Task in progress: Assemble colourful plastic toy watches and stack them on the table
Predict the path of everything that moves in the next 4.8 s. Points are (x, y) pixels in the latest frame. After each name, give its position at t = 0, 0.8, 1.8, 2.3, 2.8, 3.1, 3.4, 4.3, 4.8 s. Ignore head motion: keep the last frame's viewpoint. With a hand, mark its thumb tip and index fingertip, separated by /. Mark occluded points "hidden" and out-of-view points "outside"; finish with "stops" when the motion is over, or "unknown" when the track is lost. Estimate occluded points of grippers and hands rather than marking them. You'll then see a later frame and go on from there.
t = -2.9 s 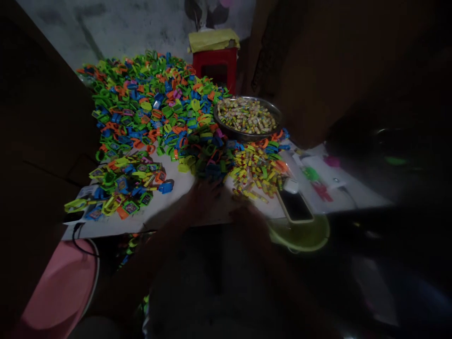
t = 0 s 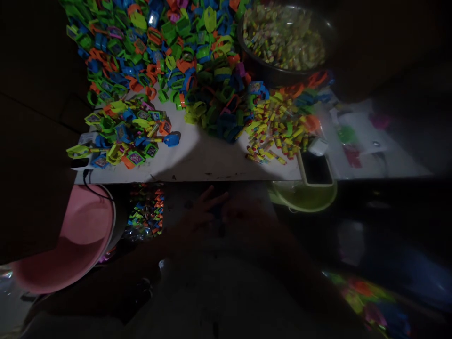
left hand: (217, 224)/(215, 233) (208, 209)/(208, 196) (212, 204)/(219, 194) (210, 202)/(222, 200) (211, 202)/(222, 198) (212, 202)/(222, 197) (211, 205)/(218, 188) (215, 214)/(223, 199) (212, 216)/(221, 198)
right hand: (229, 222)/(226, 226) (224, 213)/(223, 221) (223, 213)/(218, 213) (218, 215)/(216, 217) (220, 213)/(220, 218) (219, 215)/(221, 219) (215, 212)/(219, 219) (217, 220)/(218, 226) (214, 219)/(216, 226)

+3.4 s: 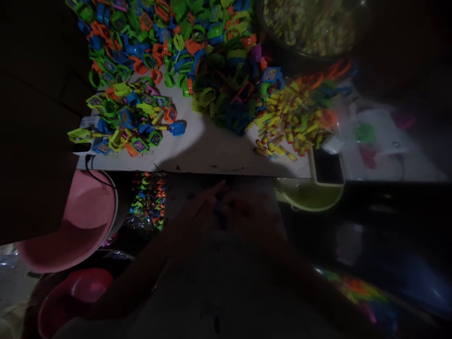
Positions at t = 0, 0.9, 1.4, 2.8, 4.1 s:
blue plastic toy watch: (219, 206) (216, 205) hidden (214, 207) (213, 194)
left hand: (217, 198)/(224, 181) (221, 208)/(230, 192) (219, 210)/(228, 191) (224, 216)/(222, 195) (220, 201)/(218, 182)
right hand: (221, 206)/(224, 212) (223, 214)/(224, 220) (220, 212)/(221, 220) (238, 207)/(234, 201) (236, 198)/(229, 192)

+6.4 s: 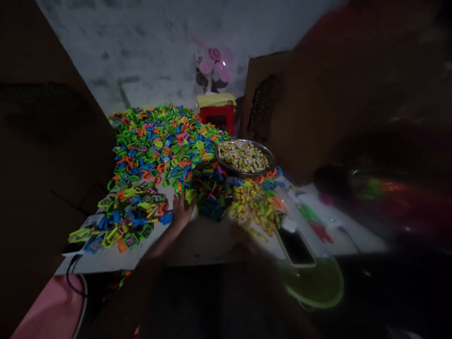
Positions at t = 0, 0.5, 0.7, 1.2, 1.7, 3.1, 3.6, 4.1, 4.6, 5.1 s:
yellow plastic toy watch: (189, 196) (194, 209) (191, 221) (197, 263) (194, 275) (183, 278) (125, 213) stops
yellow plastic toy watch: hidden hidden hidden (188, 220) (188, 220) (188, 220) (188, 220) (204, 262) (207, 285) (203, 282)
small yellow candy stick: hidden hidden (240, 232) (212, 260) hidden (202, 275) hidden hidden hidden hidden
small yellow candy stick: hidden hidden hidden hidden hidden hidden (237, 231) (219, 258) (221, 285) hidden
left hand: (194, 201)/(186, 193) (196, 212)/(195, 208) (189, 224)/(192, 221) (194, 264)/(198, 251) (201, 281)/(196, 262) (188, 273)/(183, 263) (179, 219)/(179, 217) (205, 271)/(204, 262) (213, 292)/(204, 300) (206, 290)/(207, 268)
right hand: (237, 255)/(234, 239) (243, 239)/(237, 228) (241, 237)/(239, 235) (212, 263)/(206, 260) (211, 274)/(208, 269) (218, 278)/(221, 265) (242, 241)/(242, 239) (223, 268)/(219, 256) (218, 281)/(211, 273) (223, 282)/(219, 278)

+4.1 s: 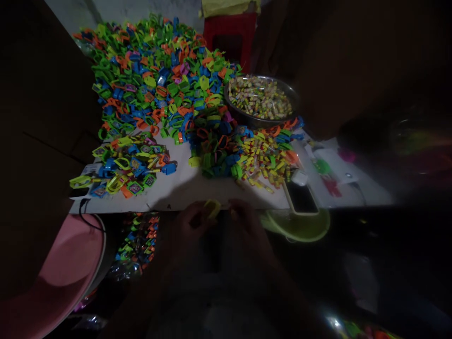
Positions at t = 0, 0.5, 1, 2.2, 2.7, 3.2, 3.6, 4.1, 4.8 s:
yellow plastic toy watch: (212, 209) (216, 229) (212, 226) (121, 167) hidden hidden hidden hidden hidden
green plastic toy watch: hidden hidden hidden (207, 171) (207, 171) (198, 198) (196, 217) (189, 220) (183, 227)
small yellow candy stick: (227, 206) (229, 229) hidden hidden hidden hidden hidden hidden hidden
left hand: (213, 217)/(211, 209) (221, 235)/(213, 240) (215, 233)/(216, 215) (133, 169)/(120, 157) (211, 170)/(209, 170) (202, 200)/(199, 202) (206, 223)/(200, 206) (198, 226)/(193, 211) (193, 231)/(186, 215)
right hand: (231, 215)/(227, 204) (226, 226)/(219, 219) (232, 226)/(228, 223) (242, 196)/(240, 185) (243, 198)/(240, 196) (223, 208)/(219, 205) (215, 219)/(213, 216) (204, 232)/(202, 236) (205, 225)/(204, 225)

